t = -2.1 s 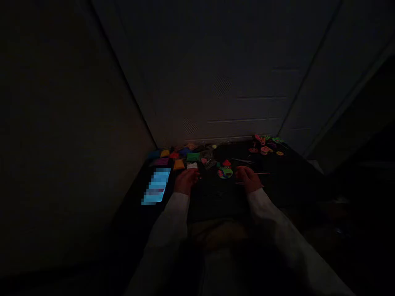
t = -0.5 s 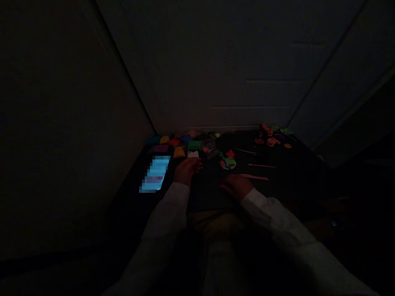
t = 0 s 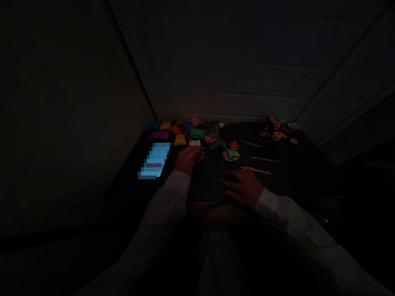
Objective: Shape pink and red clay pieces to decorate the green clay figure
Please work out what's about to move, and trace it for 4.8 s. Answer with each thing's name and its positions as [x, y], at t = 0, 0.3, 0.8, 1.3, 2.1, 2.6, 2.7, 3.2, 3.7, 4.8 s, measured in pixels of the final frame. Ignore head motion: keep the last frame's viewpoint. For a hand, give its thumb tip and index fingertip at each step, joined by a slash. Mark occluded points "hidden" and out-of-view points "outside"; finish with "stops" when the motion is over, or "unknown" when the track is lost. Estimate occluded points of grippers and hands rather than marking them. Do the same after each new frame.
pink plastic clay knife: [256, 170] [256, 170] [256, 170] [256, 170] [243, 170] [227, 172] [227, 171] [225, 172] [226, 173] [258, 173]
left hand: [200, 148]/[202, 149] [200, 148]/[202, 149] [199, 148]/[202, 149] [220, 173]/[222, 169] [221, 171]/[223, 171] [217, 173]/[217, 170] [217, 172]/[216, 171] [217, 172]/[217, 172] [216, 172]/[217, 172] [206, 153]/[206, 151]
right hand: [228, 193]/[221, 180] [226, 197]/[220, 180] [224, 198]/[219, 178] [239, 176]/[237, 165] [246, 172]/[243, 170] [229, 176]/[226, 173] [229, 176]/[226, 173] [228, 176]/[225, 173] [230, 179]/[229, 178] [220, 170]/[216, 168]

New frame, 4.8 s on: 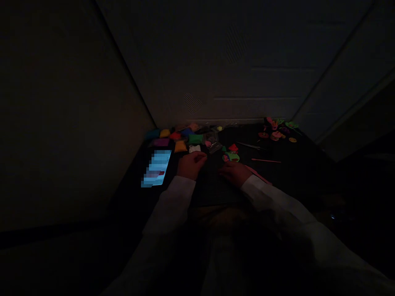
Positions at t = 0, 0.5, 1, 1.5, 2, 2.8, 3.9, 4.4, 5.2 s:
left hand: [206, 158]/[206, 156] [212, 161]/[212, 160] [213, 163]/[212, 161] [212, 163]/[212, 161] [212, 163]/[212, 162] [212, 162]/[211, 161] [212, 161]/[211, 161] stops
right hand: [221, 174]/[217, 172] [226, 174]/[227, 171] [224, 176]/[229, 174] [224, 176]/[229, 176] [228, 172]/[225, 169] [227, 173]/[227, 172] [226, 174]/[227, 172] [227, 174]/[227, 172] [226, 175]/[229, 174]

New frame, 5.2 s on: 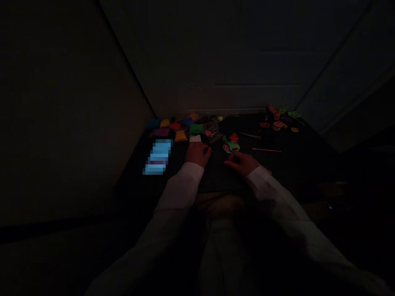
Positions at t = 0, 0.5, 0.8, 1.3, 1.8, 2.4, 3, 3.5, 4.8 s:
left hand: [210, 149]/[210, 149] [209, 148]/[209, 148] [209, 148]/[209, 149] [209, 148]/[208, 149] [209, 148]/[208, 149] [209, 148]/[208, 149] [209, 148]/[209, 149] [209, 148]/[209, 149] [202, 150]/[202, 149]

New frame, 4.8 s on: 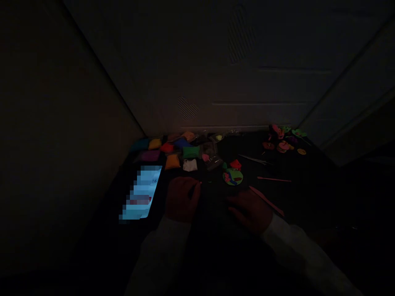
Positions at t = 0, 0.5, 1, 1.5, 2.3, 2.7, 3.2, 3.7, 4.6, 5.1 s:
right hand: [232, 210]/[226, 199] [234, 206]/[225, 199] [235, 206]/[228, 199] [238, 213]/[227, 202] [235, 216]/[224, 206] [237, 214]/[226, 202] [240, 210]/[230, 197] [237, 220]/[225, 207] [237, 221]/[224, 208] [239, 216]/[228, 204]

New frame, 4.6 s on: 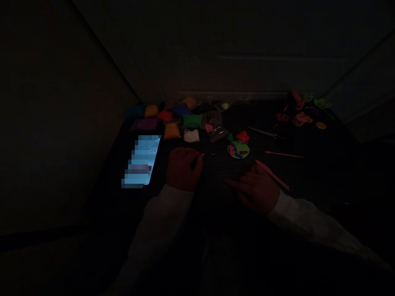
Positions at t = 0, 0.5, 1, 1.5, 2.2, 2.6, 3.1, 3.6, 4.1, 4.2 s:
right hand: [238, 193]/[226, 180] [240, 188]/[230, 176] [239, 189]/[228, 178] [239, 188]/[228, 175] [235, 180]/[231, 174] [230, 178]/[229, 177] [234, 183]/[230, 175] [234, 186]/[228, 176] stops

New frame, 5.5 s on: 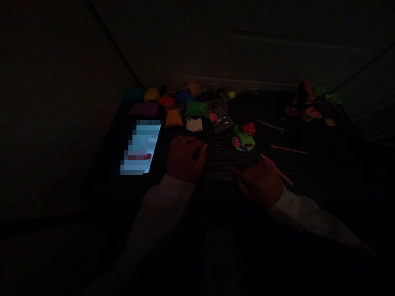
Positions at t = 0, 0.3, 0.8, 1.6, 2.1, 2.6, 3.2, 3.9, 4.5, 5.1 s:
small green clay strip: hidden hidden [230, 169] hidden hidden [234, 161] stops
left hand: [205, 148]/[205, 147] [206, 148]/[205, 147] [214, 158]/[216, 155] [211, 161]/[215, 155] [213, 161]/[215, 155] [232, 163]/[233, 163] [231, 163]/[232, 164] [231, 165]/[232, 164] stops
right hand: [239, 180]/[232, 170] [239, 178]/[233, 169] [239, 172]/[233, 168] [236, 171]/[231, 168] [237, 170]/[233, 167] [243, 166]/[237, 160] [240, 167]/[235, 160] [241, 168]/[238, 161] stops

